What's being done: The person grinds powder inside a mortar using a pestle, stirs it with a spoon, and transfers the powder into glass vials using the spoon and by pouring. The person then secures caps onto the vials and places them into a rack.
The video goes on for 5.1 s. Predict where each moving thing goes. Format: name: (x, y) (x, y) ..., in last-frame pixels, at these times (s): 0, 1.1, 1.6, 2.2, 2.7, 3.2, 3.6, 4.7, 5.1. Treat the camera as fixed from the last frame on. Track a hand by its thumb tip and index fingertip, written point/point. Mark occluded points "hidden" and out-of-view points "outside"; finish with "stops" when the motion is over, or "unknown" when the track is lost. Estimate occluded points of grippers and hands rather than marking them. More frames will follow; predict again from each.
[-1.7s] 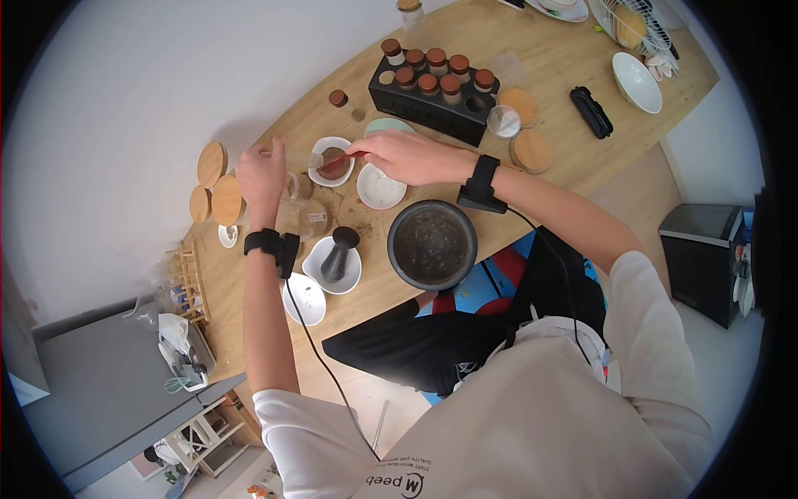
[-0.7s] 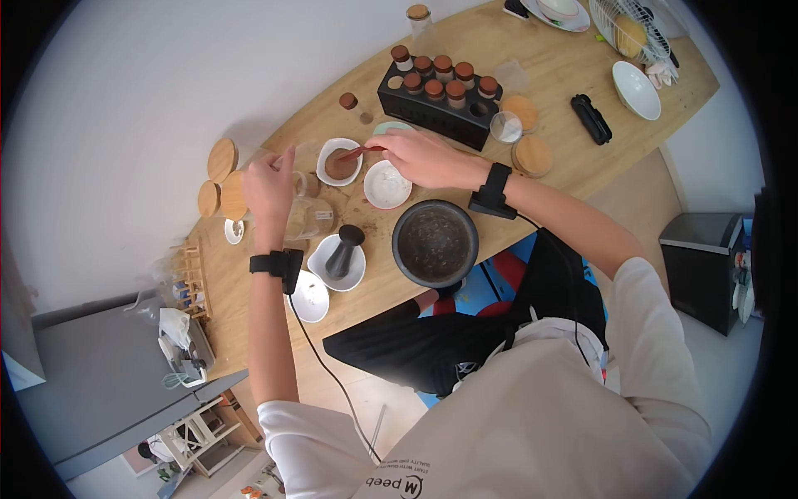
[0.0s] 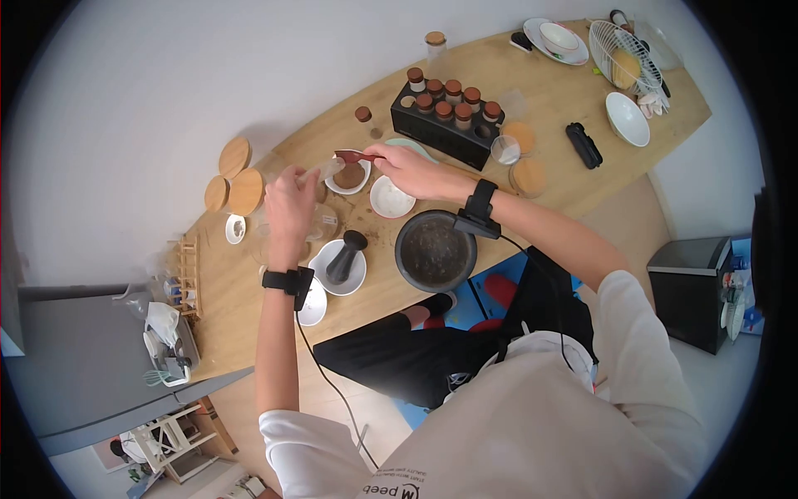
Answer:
red spoon: (362, 156) (343, 170) (337, 169) (451, 227) (474, 265) (460, 301) stops
clear glass vial: (323, 171) (305, 201) (342, 234) (346, 261) (383, 290) (406, 290) (412, 290) (455, 263) (460, 266)
brown vial cap: hidden hidden hidden (476, 211) (476, 211) (476, 211) (475, 208) (472, 268) (473, 267)
left hand: (316, 172)/(302, 174) (308, 214)/(314, 204) (368, 237)/(348, 223) (376, 260)/(360, 250) (406, 285)/(392, 276) (423, 285)/(416, 280) (426, 290)/(418, 285) (448, 273)/(445, 269) (455, 280)/(448, 276)
right hand: (375, 161)/(365, 155) (373, 165)/(360, 160) (373, 165)/(359, 155) (485, 205)/(468, 206) (470, 255)/(465, 246) (476, 209)/(474, 193) (477, 214)/(470, 201) (486, 273)/(462, 262) (489, 274)/(463, 259)

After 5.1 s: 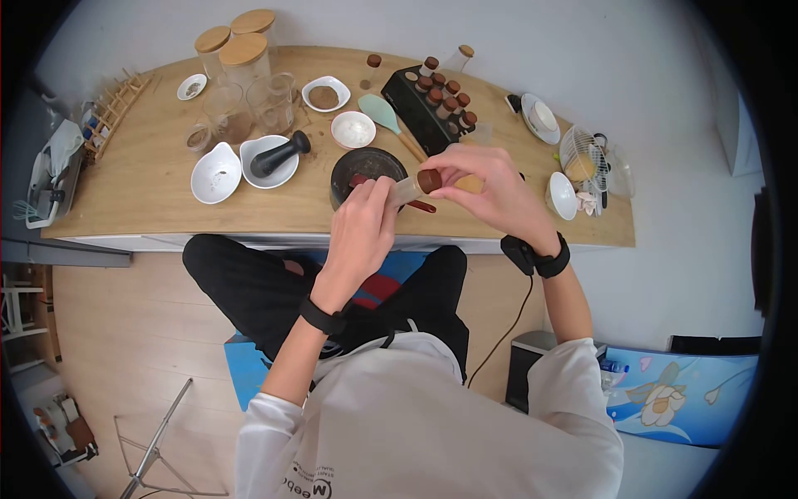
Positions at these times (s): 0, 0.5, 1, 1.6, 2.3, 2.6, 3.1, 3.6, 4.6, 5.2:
clear glass vial: (404, 191) (403, 193) (405, 198) (403, 195) (401, 196) (398, 195) (397, 172) (463, 118) (450, 117) (449, 116)
brown vial cap: (429, 181) (428, 182) (429, 191) (428, 185) (424, 185) (420, 184) (424, 166) (497, 124) (467, 115) (464, 113)
left hand: (392, 203)/(389, 194) (390, 204)/(389, 194) (391, 206)/(390, 196) (392, 205)/(388, 199) (390, 210)/(387, 202) (388, 210)/(385, 203) (382, 191)/(383, 171) (357, 177)/(349, 153) stops
right hand: (438, 195)/(426, 168) (433, 196)/(428, 169) (419, 182)/(446, 197) (434, 200)/(429, 180) (426, 187)/(422, 173) (435, 196)/(428, 169) (422, 175)/(422, 159) (489, 120)/(499, 123) (455, 117)/(467, 115) (448, 97)/(464, 95)

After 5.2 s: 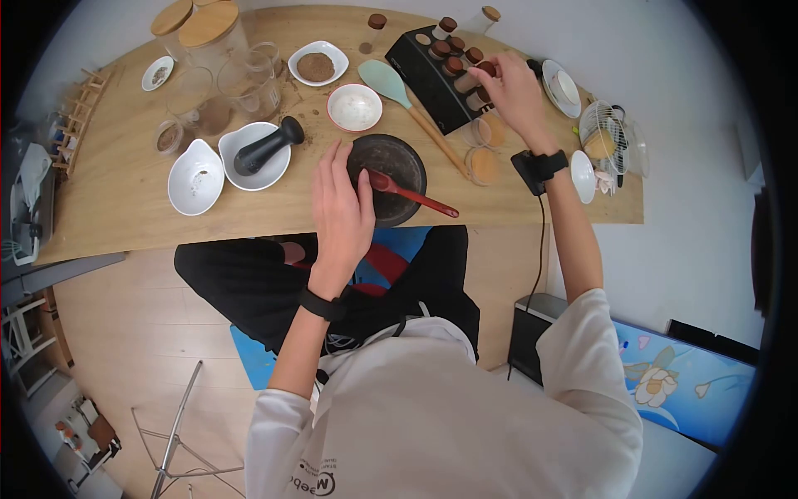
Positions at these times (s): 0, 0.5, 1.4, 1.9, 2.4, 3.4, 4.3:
clear glass vial: (468, 82) (429, 153) (367, 224) (358, 201) (347, 203) (337, 238) (318, 149)
brown vial cap: (485, 70) (463, 132) (393, 228) (383, 191) (363, 196) hidden hidden
left hand: (361, 174)/(347, 145) (417, 176)/(409, 133) (387, 229)/(396, 204) (373, 207)/(371, 184) (362, 206)/(357, 188) (359, 251)/(356, 241) (347, 154)/(329, 152)
right hand: (473, 71)/(490, 68) (448, 140)/(457, 128) (403, 244)/(378, 215) (385, 220)/(366, 180) (374, 215)/(354, 199) (377, 271)/(348, 259) (446, 123)/(448, 117)

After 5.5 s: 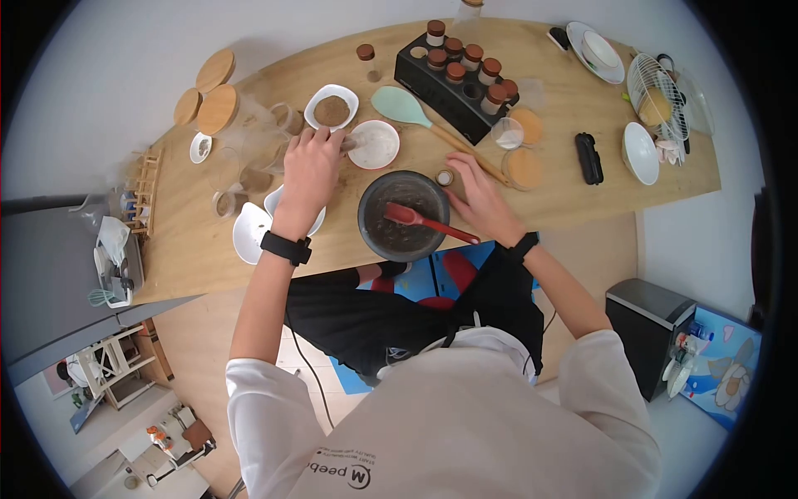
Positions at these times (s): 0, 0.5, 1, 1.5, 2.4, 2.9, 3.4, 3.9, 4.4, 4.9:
clear glass vial: (353, 141) (358, 142) (364, 143) (358, 143) (358, 141) (357, 130) (355, 118) stops
left hand: (335, 153)/(340, 139) (340, 146)/(348, 139) (340, 149)/(352, 141) (337, 150)/(346, 142) (365, 151)/(357, 130) (366, 133)/(352, 109) (369, 123)/(344, 94) (366, 122)/(335, 100) (367, 127)/(338, 103) (364, 121)/(339, 97)

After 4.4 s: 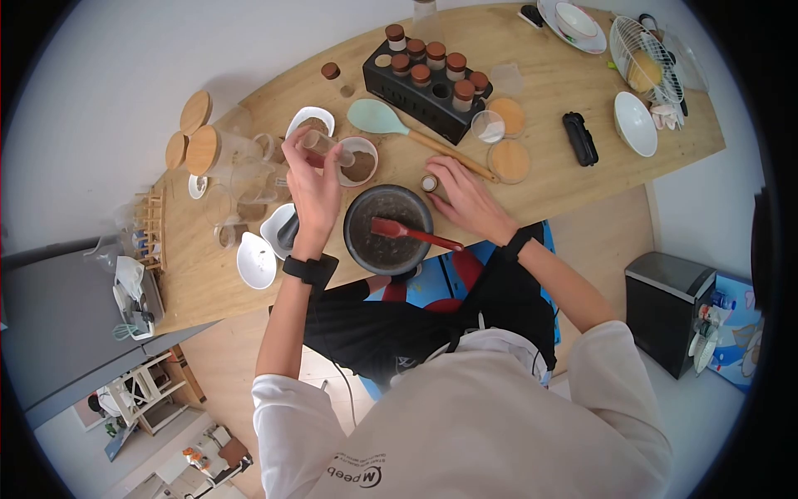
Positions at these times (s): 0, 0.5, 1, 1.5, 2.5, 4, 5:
clear glass vial: (325, 147) (326, 143) (325, 146) (320, 151) (317, 153) (312, 149) (325, 168)
left hand: (339, 148)/(307, 129) (336, 142)/(307, 124) (337, 145)/(307, 127) (331, 145)/(299, 128) (323, 154)/(301, 140) (312, 145)/(294, 136) (325, 180)/(321, 160)
right hand: (434, 197)/(430, 170) (434, 201)/(430, 173) (434, 198)/(428, 170) (433, 198)/(429, 170) (434, 197)/(429, 170) (434, 196)/(429, 170) (435, 240)/(440, 232)

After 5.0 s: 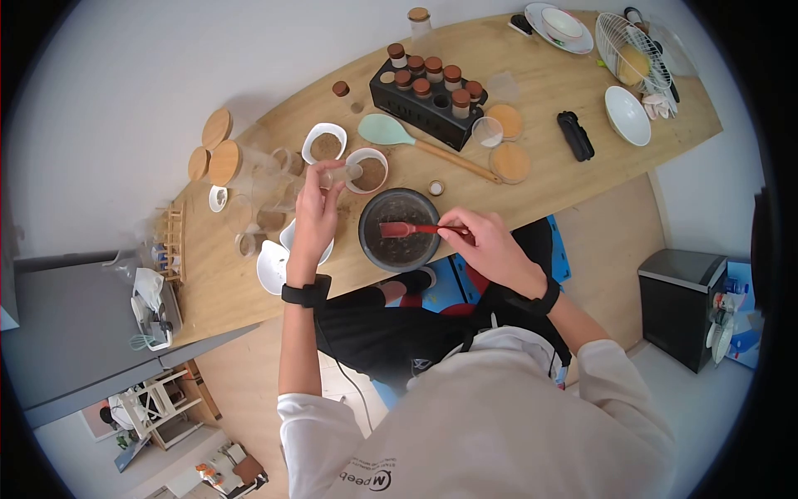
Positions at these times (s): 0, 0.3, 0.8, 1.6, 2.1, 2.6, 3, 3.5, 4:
red spoon: (424, 228) (430, 191) (373, 153) (392, 165) (382, 170) (391, 152) (387, 160) (395, 162) (411, 162)
clear glass vial: (339, 175) (338, 181) (338, 179) (315, 159) (334, 161) (329, 162) (325, 166) (327, 169) (325, 177)
left hand: (339, 186)/(335, 168) (336, 192)/(338, 171) (333, 199)/(345, 174) (322, 159)/(307, 148) (329, 151)/(318, 137) (311, 151)/(304, 142) (310, 157)/(297, 158) (313, 164)/(299, 165) (311, 172)/(296, 173)
right hand: (442, 235)/(447, 228) (458, 194)/(453, 186) (391, 157)/(383, 149) (410, 157)/(408, 155) (399, 161)/(394, 156) (412, 150)/(407, 146) (398, 168)/(393, 159) (407, 172)/(399, 162) (440, 177)/(428, 167)

